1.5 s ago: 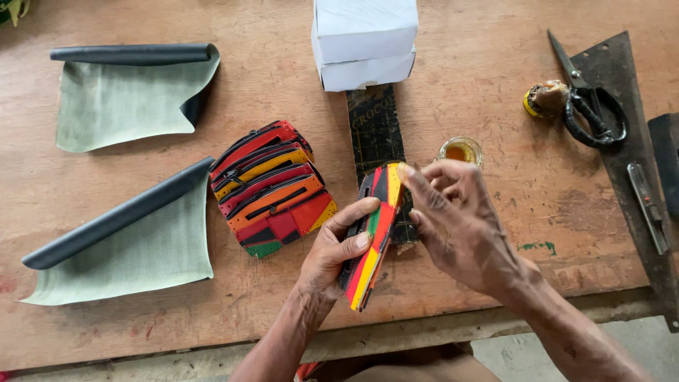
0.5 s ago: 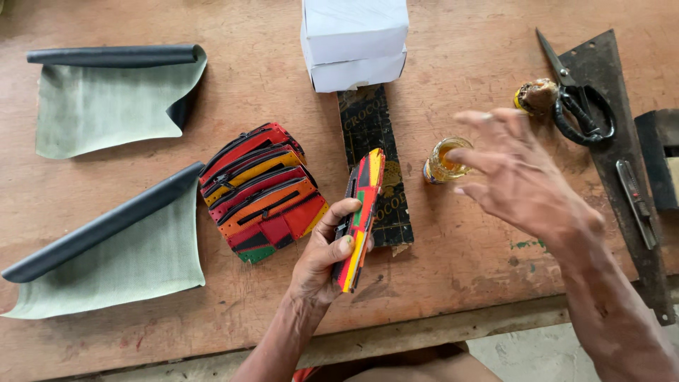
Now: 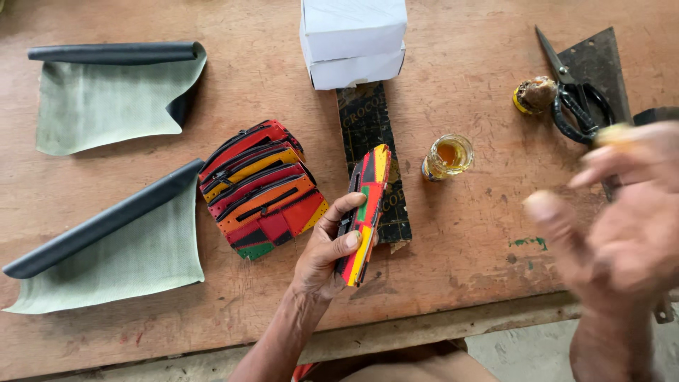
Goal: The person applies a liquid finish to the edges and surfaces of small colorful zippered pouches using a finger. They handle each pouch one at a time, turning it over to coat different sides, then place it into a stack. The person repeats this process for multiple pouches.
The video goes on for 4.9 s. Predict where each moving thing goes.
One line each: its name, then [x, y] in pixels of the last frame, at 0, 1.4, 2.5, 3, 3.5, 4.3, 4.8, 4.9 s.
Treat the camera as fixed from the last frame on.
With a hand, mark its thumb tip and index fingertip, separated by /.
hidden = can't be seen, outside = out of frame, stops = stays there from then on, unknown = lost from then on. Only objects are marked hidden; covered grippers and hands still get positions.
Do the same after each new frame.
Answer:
patchwork zippered pouch with black top and green square: [364, 214] [356, 190] [359, 200] [363, 204] [366, 206] [365, 222] [359, 225] [359, 225]
left hand: [356, 239]/[360, 199] [351, 229]/[351, 177] [350, 238]/[357, 184] [351, 240]/[358, 187] [351, 242]/[358, 189] [353, 254]/[362, 198] [357, 267]/[364, 203] [356, 266]/[363, 202]
right hand: [508, 204]/[558, 145] [391, 256]/[380, 214] [399, 246]/[382, 213] [397, 260]/[378, 234] [388, 261]/[370, 232] [405, 241]/[400, 198] [427, 220]/[416, 181] [432, 212]/[417, 180]

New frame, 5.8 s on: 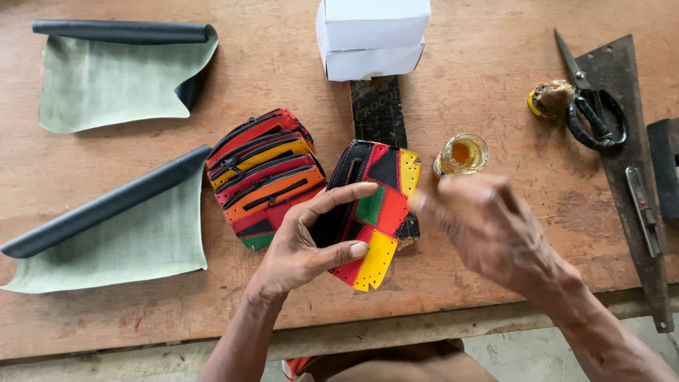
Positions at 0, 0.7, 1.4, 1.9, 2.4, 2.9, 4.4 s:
patchwork zippered pouch with black top and green square: [368, 211] [368, 208] [359, 198] [358, 197] [356, 188] [353, 183] [296, 164]
left hand: [368, 252]/[372, 190] [371, 249]/[371, 183] [365, 240]/[362, 174] [365, 238]/[362, 171] [365, 231]/[358, 166] [363, 224]/[351, 158] [293, 187]/[249, 126]
right hand: [429, 229]/[409, 210] [441, 220]/[418, 194] [438, 245]/[404, 222] [426, 246]/[397, 232] [410, 257]/[393, 230] [427, 248]/[393, 224] [449, 211]/[449, 171]

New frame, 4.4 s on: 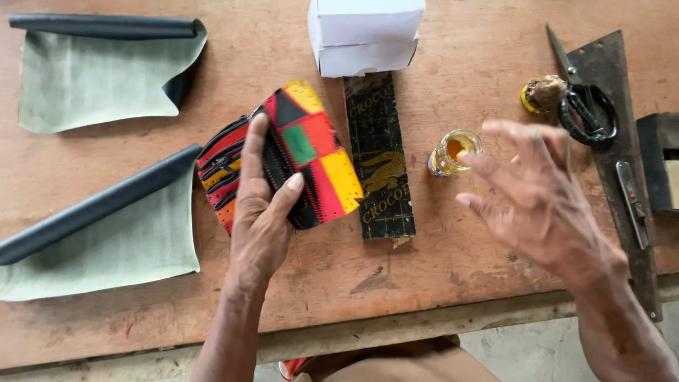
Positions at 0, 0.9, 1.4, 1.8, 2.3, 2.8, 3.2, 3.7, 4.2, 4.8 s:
patchwork zippered pouch with black top and green square: [304, 154] [343, 229] [356, 258] [352, 255] [355, 247] [351, 234] [347, 221] [345, 216] [350, 212] [345, 199]
left hand: [301, 178]/[256, 113] [342, 262]/[336, 230] [346, 300]/[349, 267] [347, 294]/[347, 264] [347, 291]/[349, 257] [350, 278]/[349, 247] [348, 266]/[347, 234] [349, 259]/[346, 230] [352, 256]/[351, 224] [352, 245]/[347, 213]
right hand: [459, 207]/[461, 165] [525, 183]/[564, 142] [430, 287]/[428, 188] [443, 301]/[425, 237] [418, 288]/[417, 188] [427, 301]/[408, 235] [412, 288]/[395, 218] [418, 292]/[401, 248] [422, 265]/[409, 210] [420, 257]/[402, 230]

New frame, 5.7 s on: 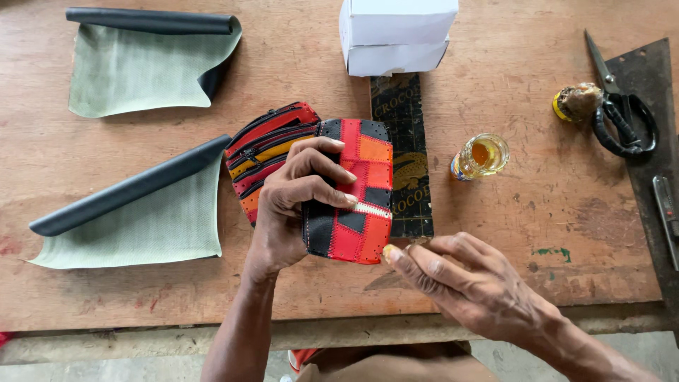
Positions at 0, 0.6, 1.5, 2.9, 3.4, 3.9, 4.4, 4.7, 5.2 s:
patchwork zippered pouch with black top and green square: [349, 191] [281, 156] [355, 178] [377, 168] [381, 170] [377, 174] [356, 170] [354, 169] [352, 166]
left hand: [360, 235]/[354, 206] [282, 168]/[292, 145] [364, 205]/[361, 173] [379, 182]/[380, 170] [380, 184]/[386, 177] [380, 193]/[380, 168] [383, 204]/[368, 166] [383, 204]/[369, 170] [382, 198]/[371, 169]
right hand: [416, 283]/[394, 253] [480, 221]/[481, 175] [552, 187]/[594, 141] [459, 209]/[416, 191] [439, 198]/[432, 171] [447, 211]/[445, 171] [460, 201]/[447, 176] [459, 204]/[441, 181] [446, 229]/[416, 214]

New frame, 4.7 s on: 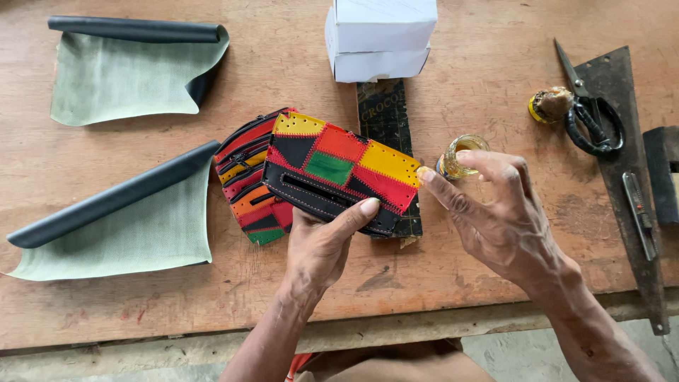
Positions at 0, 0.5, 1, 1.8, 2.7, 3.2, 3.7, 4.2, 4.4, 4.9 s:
patchwork zippered pouch with black top and green square: [342, 173] [339, 169] [339, 168] [336, 163] [317, 228] [313, 234] [309, 228] [310, 220] [302, 215] [300, 213]
left hand: [370, 206]/[355, 173] [369, 200]/[358, 172] [370, 198]/[359, 170] [370, 194]/[359, 171] [320, 178]/[324, 203] [315, 178]/[319, 209] [314, 180]/[316, 201] [311, 172]/[315, 194] [306, 169]/[310, 189] [302, 164]/[307, 186]
right hand: [444, 204]/[425, 182] [431, 229]/[402, 214] [421, 234]/[400, 212] [426, 232]/[417, 215] [414, 281]/[423, 209] [409, 280]/[403, 221] [409, 270]/[396, 256] [393, 257]/[383, 236] [405, 257]/[396, 239] [389, 255]/[383, 239]

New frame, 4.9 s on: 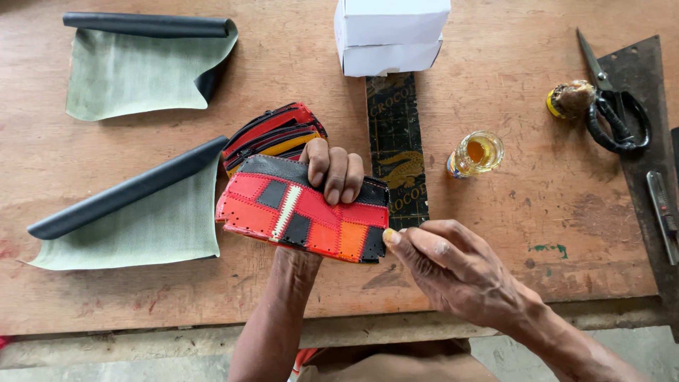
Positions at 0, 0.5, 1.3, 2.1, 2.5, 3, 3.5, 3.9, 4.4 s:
patchwork zippered pouch with black top and green square: [303, 208] [306, 178] [402, 54] [405, 57] [398, 59] stops
patchwork zippered pouch with orange top: [308, 199] [308, 199] [308, 199] [308, 199] [308, 199] [308, 199] [308, 199] [303, 212] [308, 240]
left hand: [307, 158]/[313, 181] [307, 146]/[309, 150] [398, 35]/[399, 22] [373, 32]/[385, 11] [324, 118]/[331, 103] [323, 212]/[316, 173] [316, 213]/[307, 172] [340, 234]/[315, 177] [349, 260]/[329, 195]
right hand: [396, 252]/[389, 236] [414, 274]/[390, 260] [433, 255]/[416, 230] [441, 252]/[427, 229] [445, 253]/[440, 226] [475, 221]/[484, 180] [475, 189]/[480, 153] [506, 200]/[512, 157] [564, 168]/[638, 98]

